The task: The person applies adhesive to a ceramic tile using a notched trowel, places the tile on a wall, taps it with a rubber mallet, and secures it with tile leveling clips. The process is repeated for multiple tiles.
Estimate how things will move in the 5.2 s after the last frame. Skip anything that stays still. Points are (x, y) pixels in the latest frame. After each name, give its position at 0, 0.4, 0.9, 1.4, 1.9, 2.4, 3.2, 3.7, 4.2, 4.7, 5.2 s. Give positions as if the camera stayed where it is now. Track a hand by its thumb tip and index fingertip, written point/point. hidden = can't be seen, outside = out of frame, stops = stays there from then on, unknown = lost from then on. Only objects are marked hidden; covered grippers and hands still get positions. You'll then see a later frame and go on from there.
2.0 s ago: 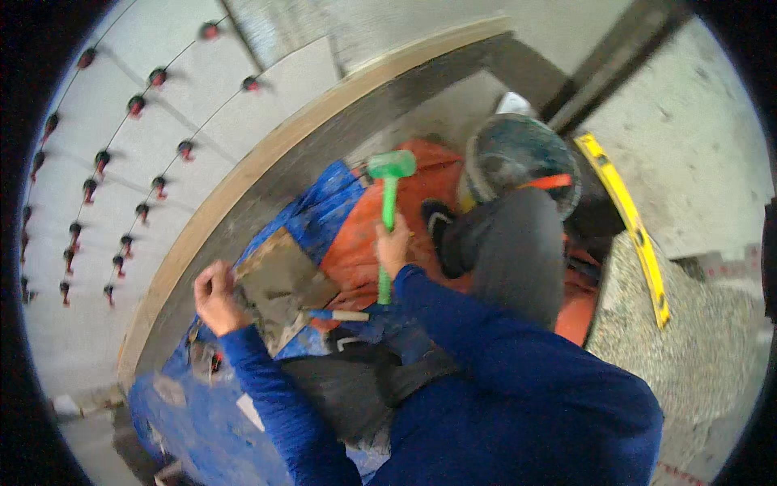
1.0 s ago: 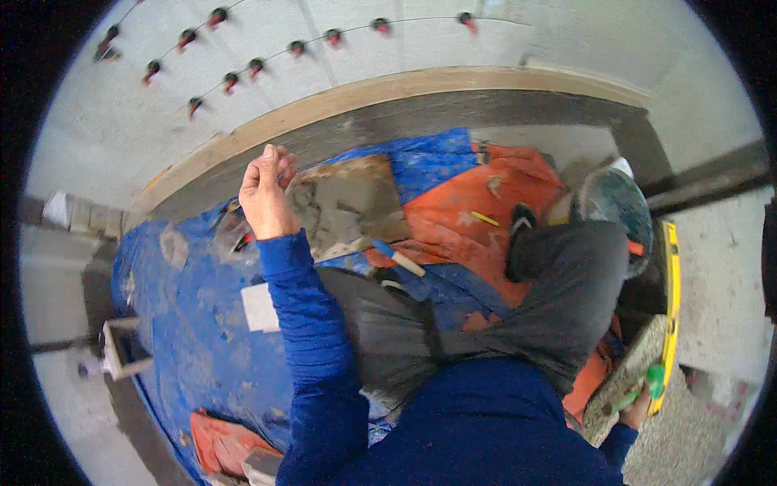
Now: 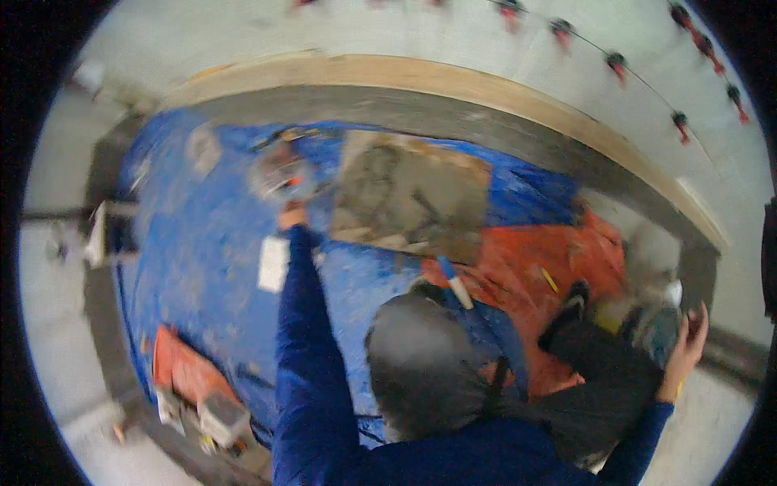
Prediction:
clear plastic bag of leveling clips: (280, 176) (269, 173) (534, 254) (545, 268) stops
black and orange tile leveling clip: hidden hidden hidden hidden hidden hidden (638, 236) (644, 221) (637, 173) (624, 148) (600, 138)
left hand: (299, 199)/(289, 197) (235, 157)/(237, 155) (500, 239)/(505, 230) (528, 288)/(532, 288) (527, 258)/(528, 248) (534, 258)/(543, 241) (636, 224)/(635, 200) (641, 217)/(637, 189) (633, 173)/(630, 177) (621, 150)/(622, 151) (606, 134)/(600, 146)
right hand: (687, 320)/(701, 304) (678, 305)/(690, 289) (688, 262)/(705, 242) (698, 273)/(710, 255) (650, 294)/(653, 278) (639, 280)/(646, 261) (643, 251)/(642, 251) (649, 240)/(644, 239) (642, 190)/(636, 196) (636, 170)/(637, 163) (666, 147)/(696, 170)

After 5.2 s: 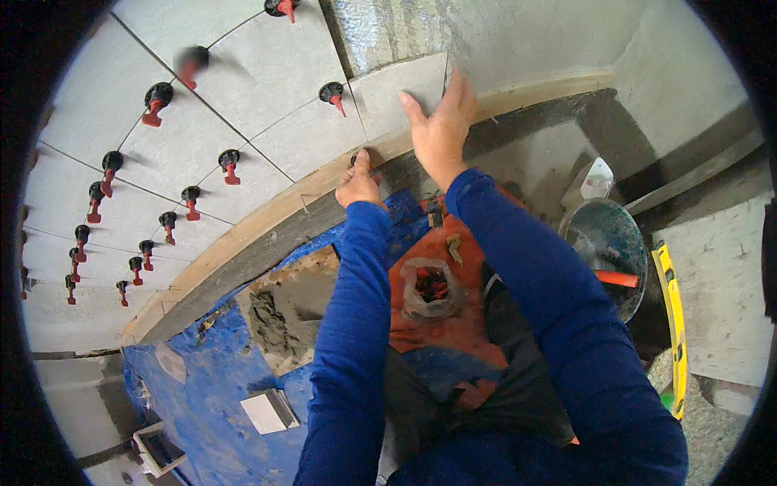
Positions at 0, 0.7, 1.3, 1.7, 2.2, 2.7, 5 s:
black and orange tile leveling clip: (357, 159) (381, 151) (384, 149) (377, 144) (371, 137) (373, 142) (368, 145)
left hand: (357, 150)/(365, 164) (389, 148)/(375, 152) (386, 146)/(378, 152) (376, 140)/(379, 146) (374, 138)/(381, 145) (358, 140)/(371, 146) (361, 144)/(371, 149)
right hand: (402, 99)/(456, 72) (385, 110)/(449, 53) (386, 111)/(451, 52) (387, 110)/(453, 52) (374, 146)/(385, 145) (375, 151)/(379, 151) (372, 154)/(376, 163)

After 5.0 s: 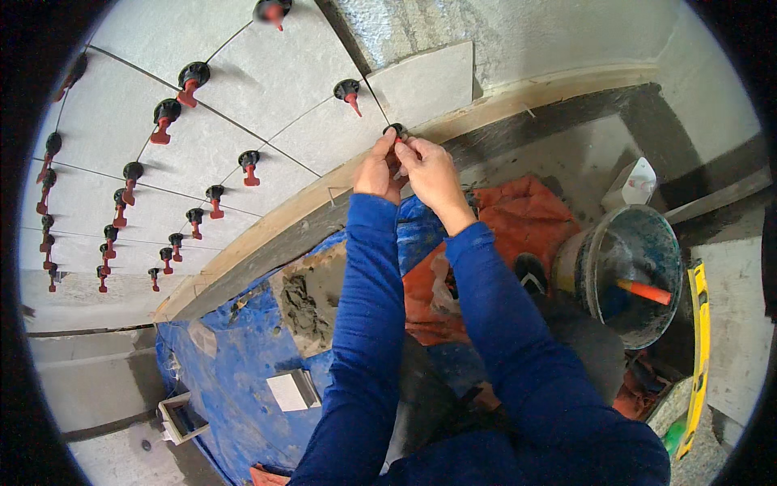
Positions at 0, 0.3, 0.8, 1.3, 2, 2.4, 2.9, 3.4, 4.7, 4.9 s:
left hand: (389, 133)/(401, 138) (395, 127)/(391, 138) (378, 133)/(408, 121) (386, 127)/(397, 129) (376, 132)/(406, 121) (385, 124)/(397, 131) (377, 132)/(409, 122) (391, 125)/(395, 136) (380, 129)/(397, 130) (380, 129)/(399, 128)
right hand: (400, 144)/(405, 152) (398, 140)/(403, 149) (398, 142)/(404, 142) (398, 142)/(403, 151) (396, 145)/(401, 158) (397, 143)/(403, 157) (396, 146)/(398, 157) (401, 142)/(405, 156) (444, 117)/(457, 112) (451, 101)/(474, 84)

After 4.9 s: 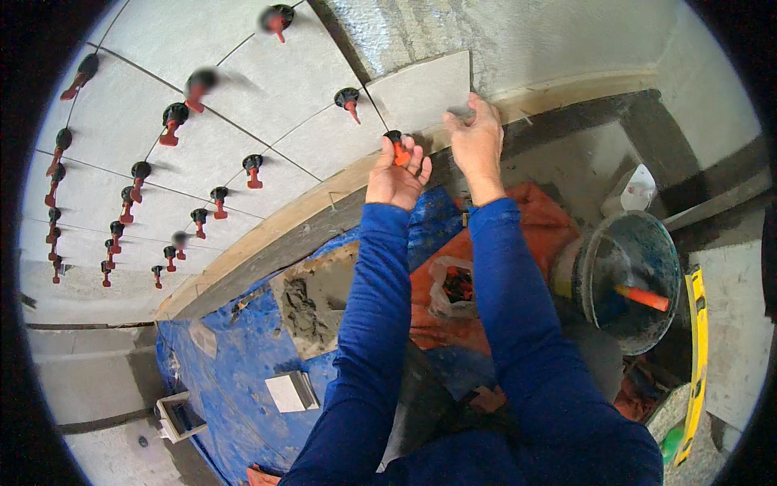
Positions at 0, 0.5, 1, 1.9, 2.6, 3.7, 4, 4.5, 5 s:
black and orange tile leveling clip: hidden hidden hidden hidden hidden (420, 159) (399, 120) (392, 109) (385, 104)
left hand: (381, 139)/(399, 139) (380, 138)/(405, 136) (380, 139)/(401, 138) (376, 157)/(385, 161) (346, 199)/(353, 200) (408, 152)/(407, 139) (389, 121)/(400, 121) (384, 112)/(397, 111) (364, 117)/(395, 110)
right hand: (451, 113)/(473, 95) (422, 133)/(443, 128) (397, 153)/(399, 152) (432, 222)/(438, 224) (454, 278)/(453, 278) (416, 176)/(436, 166) (405, 141)/(416, 138) (397, 125)/(404, 115) (385, 116)/(384, 130)

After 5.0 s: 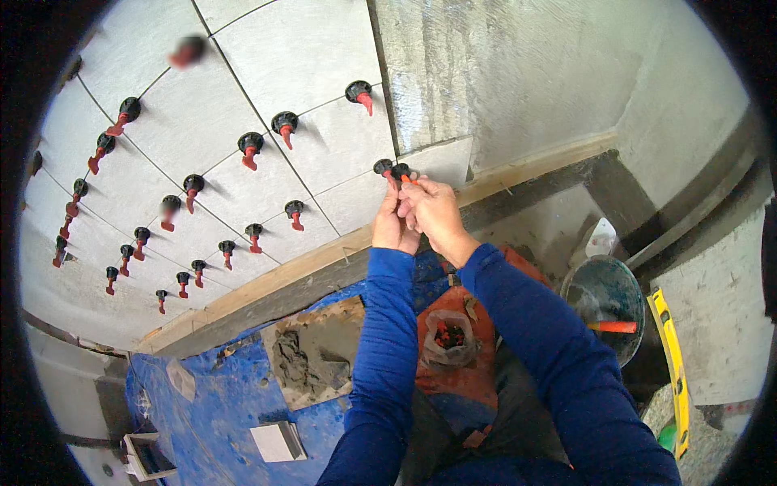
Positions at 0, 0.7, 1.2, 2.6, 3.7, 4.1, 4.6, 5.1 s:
right hand: (404, 185)/(401, 196) (403, 185)/(398, 198) (402, 184)/(396, 193) (402, 186)/(396, 195) (401, 189)/(397, 202) (456, 149)/(479, 141) (435, 148)/(474, 141) (413, 160)/(474, 140)

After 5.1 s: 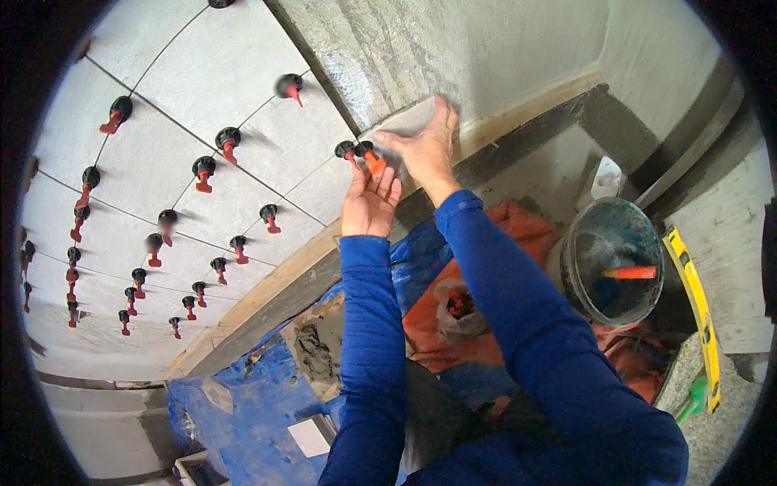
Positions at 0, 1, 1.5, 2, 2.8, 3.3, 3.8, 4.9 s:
left hand: (354, 167)/(370, 160) (353, 156)/(363, 154) (348, 179)/(354, 179) (354, 169)/(374, 160) (356, 164)/(370, 152) (355, 159)/(373, 150) (354, 164)/(369, 151) (333, 261)/(348, 255)
right hand: (380, 135)/(440, 99) (375, 139)/(438, 100) (380, 131)/(439, 97) (386, 134)/(420, 112) (374, 146)/(394, 118) (367, 168)/(388, 121) (367, 167)/(387, 120) (390, 285)/(409, 242)

